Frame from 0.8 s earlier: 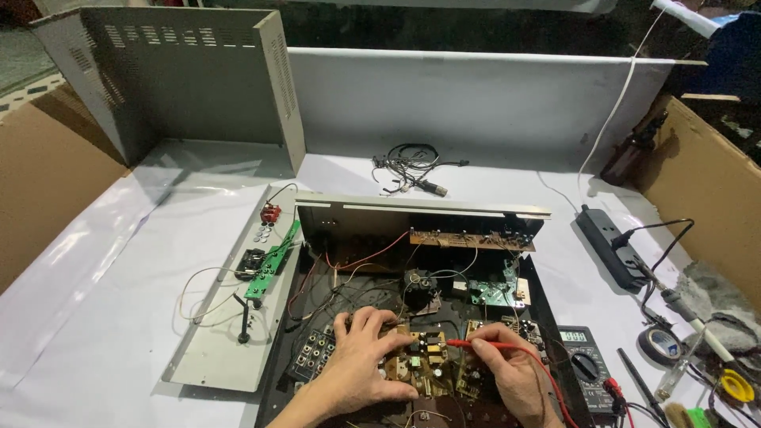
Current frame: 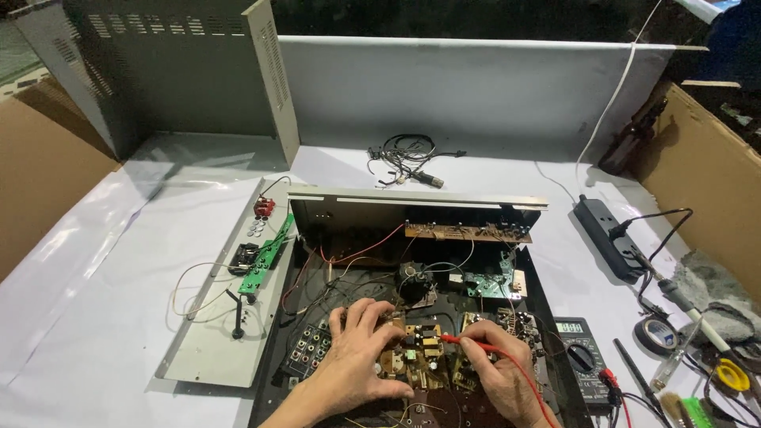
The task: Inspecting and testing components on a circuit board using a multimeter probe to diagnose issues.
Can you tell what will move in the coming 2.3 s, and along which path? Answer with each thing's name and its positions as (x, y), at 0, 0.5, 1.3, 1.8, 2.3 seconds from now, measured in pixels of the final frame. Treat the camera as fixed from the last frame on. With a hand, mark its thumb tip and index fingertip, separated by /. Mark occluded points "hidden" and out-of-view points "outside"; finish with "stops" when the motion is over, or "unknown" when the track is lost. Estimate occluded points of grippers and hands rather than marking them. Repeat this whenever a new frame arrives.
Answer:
left hand: (414, 397)/(402, 336) (412, 400)/(403, 337) (412, 397)/(402, 373) stops

